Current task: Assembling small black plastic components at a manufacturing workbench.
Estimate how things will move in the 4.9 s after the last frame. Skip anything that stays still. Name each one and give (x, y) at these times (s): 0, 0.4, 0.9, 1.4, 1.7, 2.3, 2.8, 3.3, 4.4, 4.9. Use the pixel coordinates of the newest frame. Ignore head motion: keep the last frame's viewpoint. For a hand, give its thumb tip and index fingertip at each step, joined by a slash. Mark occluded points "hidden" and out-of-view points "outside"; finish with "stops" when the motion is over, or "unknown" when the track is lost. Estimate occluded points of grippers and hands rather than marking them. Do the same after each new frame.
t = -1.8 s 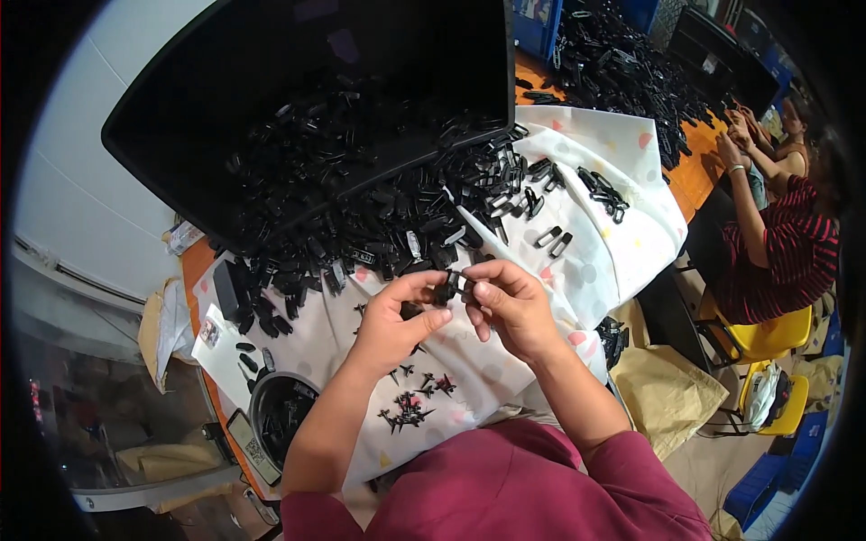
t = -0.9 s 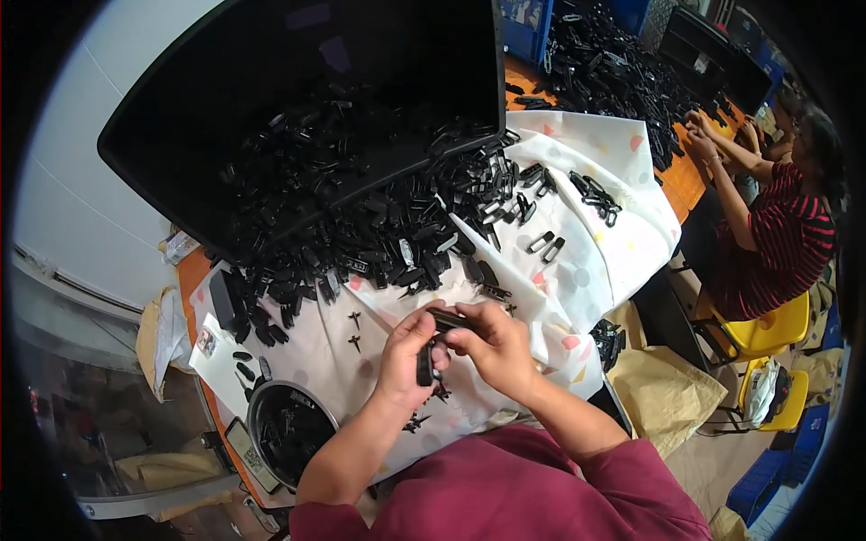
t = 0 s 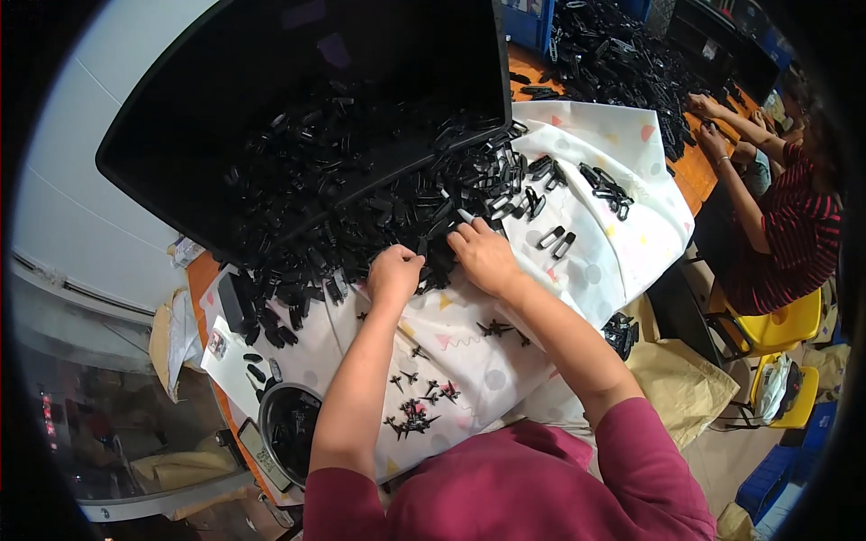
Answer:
black plastic clip assembly: (405, 345) (394, 336) (416, 377) (422, 376) (400, 408) hidden hidden hidden hidden hidden
black plastic shell: hidden (419, 285) (430, 330) (422, 322) (421, 358) hidden hidden hidden hidden hidden
black plastic slotted frame: hidden (433, 279) (448, 322) (439, 324) (435, 359) hidden hidden hidden hidden hidden
black plastic shell: hidden hidden hidden hidden hidden hidden hidden (404, 323) (416, 346) (438, 349)
black plastic slotted frame: hidden hidden hidden hidden hidden hidden hidden (425, 299) (437, 340) (454, 352)
left hand: (420, 259)/(409, 259) (410, 292)/(414, 274) (434, 346)/(427, 314) (434, 337)/(428, 310) (402, 365)/(415, 346) (337, 381)/(323, 359) (409, 290)/(405, 285) (409, 333)/(398, 305) (419, 350)/(409, 328) (417, 342)/(414, 320)
right hand: (459, 255)/(458, 248) (439, 286)/(441, 260) (461, 312)/(457, 315) (445, 323)/(447, 323) (431, 372)/(435, 355) (473, 244)/(474, 243) (476, 257)/(474, 249) (427, 315)/(412, 283) (444, 328)/(445, 332) (440, 360)/(449, 354)

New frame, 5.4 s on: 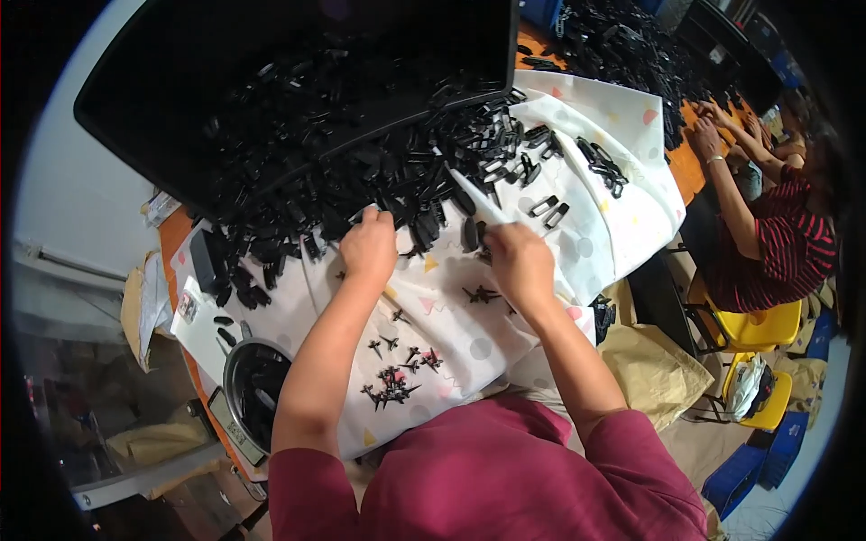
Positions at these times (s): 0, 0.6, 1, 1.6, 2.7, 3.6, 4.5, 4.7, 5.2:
black plastic shell: hidden (437, 255) (439, 284) (445, 286) hidden hidden hidden hidden hidden
black plastic slotted frame: (556, 215) (466, 252) (458, 282) (456, 289) hidden hidden hidden hidden hidden
black plastic shell: hidden hidden hidden hidden hidden (450, 294) (404, 329) (262, 381) hidden
black plastic slotted frame: (543, 207) (543, 207) (543, 207) (543, 207) (524, 219) (473, 300) (421, 331) hidden hidden
left hand: (391, 235)/(385, 227) (429, 265)/(427, 256) (441, 298)/(437, 269) (440, 297)/(442, 269) (418, 238)/(425, 229) (453, 316)/(446, 283) (381, 329)/(396, 313) (269, 371)/(265, 357) (358, 233)/(353, 219)
right hand: (504, 236)/(502, 228) (480, 260)/(475, 238) (477, 276)/(467, 276) (467, 284)/(460, 267) (512, 228)/(513, 210) (493, 282)/(487, 287) (430, 332)/(425, 309) (544, 183)/(534, 170) (523, 201)/(529, 189)

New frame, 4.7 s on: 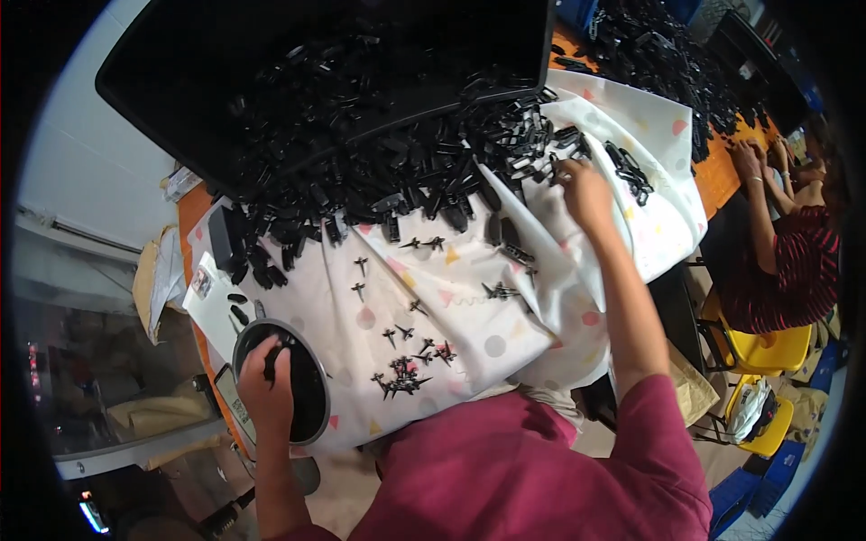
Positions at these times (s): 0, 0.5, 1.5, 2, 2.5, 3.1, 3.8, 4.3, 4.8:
black plastic shell: hidden hidden (468, 272) (467, 282) (462, 300) (462, 262) hidden hidden hidden
black plastic slotted frame: hidden hidden (506, 232) (495, 264) (482, 296) (475, 266) hidden hidden hidden
black plastic slotted frame: hidden hidden (565, 184) (565, 184) (565, 184) (565, 184) (556, 180) (494, 232) (474, 255)
left hand: (280, 352)/(277, 338) (379, 221)/(375, 207) (472, 290)/(471, 255) (468, 298)/(463, 264) (444, 310)/(462, 283) (442, 248)/(460, 249) (423, 240)/(414, 224) (424, 198)/(403, 205) (445, 252)/(448, 229)
right hand: (567, 183)/(558, 171) (545, 200)/(552, 189) (504, 255)/(510, 200) (510, 262)/(505, 243) (496, 284)/(496, 283) (473, 276)/(483, 275) (551, 168)/(557, 156) (499, 239)/(492, 227) (494, 246)/(483, 239)

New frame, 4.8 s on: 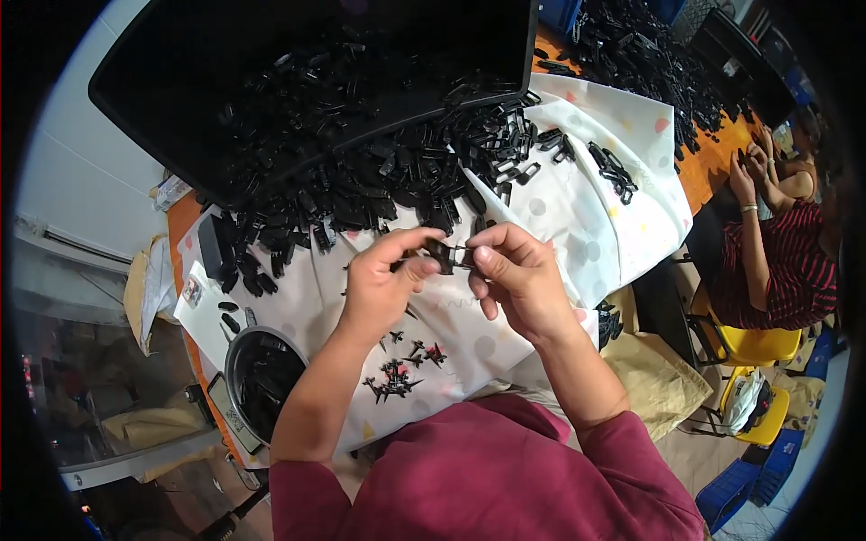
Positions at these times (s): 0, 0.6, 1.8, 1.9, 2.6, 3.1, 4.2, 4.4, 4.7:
black plastic shell: (438, 254) (440, 278) (410, 273) (392, 269) hidden hidden hidden hidden hidden
black plastic shell: hidden hidden hidden hidden hidden (448, 258) (454, 282) (452, 289) (465, 269)
black plastic slotted frame: hidden hidden hidden hidden (501, 220) (474, 242) (476, 284) (472, 290) (476, 273)
left hand: (433, 255)/(437, 232) (444, 295)/(443, 254) (398, 254)/(414, 256) (383, 243)/(396, 250) (438, 239)/(428, 241) (448, 269)/(441, 253) (463, 301)/(449, 276) (462, 302)/(449, 274) (469, 279)/(467, 254)
right hand: (482, 248)/(471, 241) (492, 241)/(471, 236) (474, 255)/(481, 254) (493, 222)/(500, 224) (508, 217)/(507, 201) (476, 243)/(474, 216) (493, 296)/(484, 269) (495, 305)/(483, 279) (487, 293)/(485, 268)

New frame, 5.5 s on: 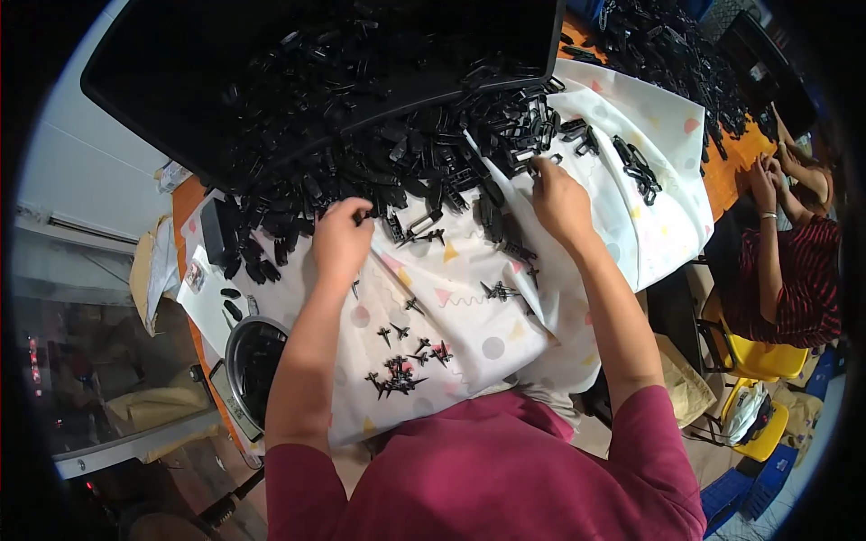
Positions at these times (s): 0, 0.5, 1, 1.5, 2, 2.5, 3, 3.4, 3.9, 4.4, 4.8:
black plastic shell: (361, 215) (445, 262) (449, 290) (453, 280) (331, 337) hidden hidden hidden hidden hidden hidden
black plastic slotted frame: (545, 164) (465, 261) (473, 292) (467, 283) (352, 337) hidden hidden hidden hidden hidden hidden
black plastic shell: hidden hidden hidden hidden hidden hidden (376, 230) (390, 277) (401, 297) (409, 296) hidden
black plastic slotted frame: (422, 225) (422, 225) (422, 225) (422, 225) (422, 225) (431, 229) (442, 235) (414, 280) (421, 301) (431, 301) hidden
black plastic slotted frame: hidden hidden hidden hidden hidden hidden hidden (531, 182) (531, 182) (531, 182) (550, 166)
left hand: (372, 219)/(370, 206) (448, 280)/(439, 249) (455, 309)/(443, 279) (463, 298)/(456, 263) (307, 344)/(323, 327) (315, 290)/(314, 270) (376, 249)/(370, 222) (392, 297)/(386, 259) (397, 307)/(397, 274) (393, 300)/(409, 277) (385, 211)/(386, 202)
right hand: (539, 183)/(537, 166) (486, 256)/(475, 250) (498, 285)/(488, 281) (479, 290)/(474, 271) (349, 347)/(355, 332) (446, 222)/(438, 213) (436, 253)/(443, 224) (422, 299)/(416, 260) (444, 310)/(433, 287) (429, 317)/(432, 291) (555, 173)/(547, 161)

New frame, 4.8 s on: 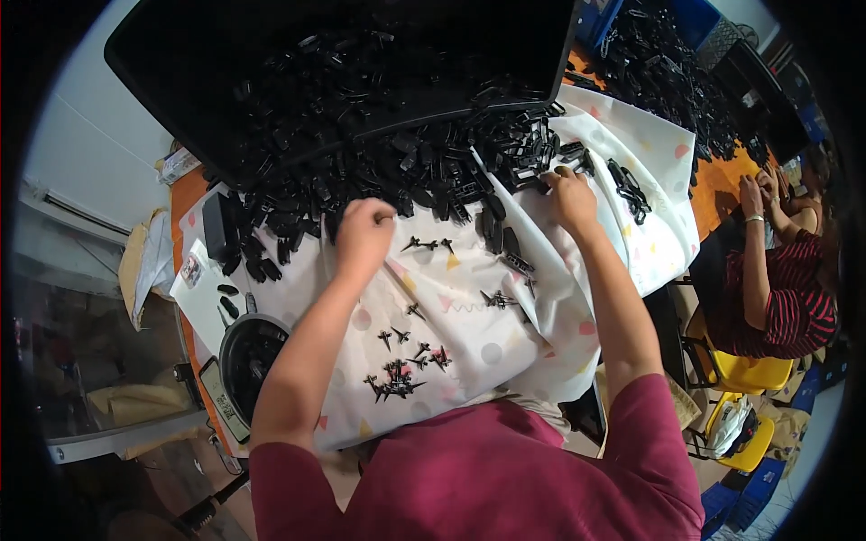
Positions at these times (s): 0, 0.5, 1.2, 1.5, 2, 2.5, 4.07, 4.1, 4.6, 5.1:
black plastic shell: hidden hidden (469, 261) (471, 267) (479, 285) (466, 267) hidden hidden hidden hidden
black plastic slotted frame: (547, 184) (540, 194) (498, 263) (501, 273) (502, 288) (491, 274) hidden hidden hidden hidden
black plastic shell: hidden hidden hidden hidden hidden hidden (475, 279) (473, 279) (474, 279) (424, 252)
left hand: (389, 218)/(390, 210) (449, 224)/(446, 214) (468, 271)/(464, 241) (468, 285)/(468, 253) (466, 295)/(477, 274) (474, 270)/(474, 250) (476, 288)/(471, 257) (475, 289)/(469, 258) (484, 286)/(478, 257) (413, 226)/(420, 226)
right hand: (550, 191)/(543, 180) (532, 204)/(536, 184) (518, 247)/(502, 240) (523, 254)/(509, 252) (512, 269)/(504, 273) (482, 280)/(484, 273) (513, 293)/(508, 263) (515, 294)/(508, 265) (497, 301)/(500, 279) (522, 227)/(517, 212)

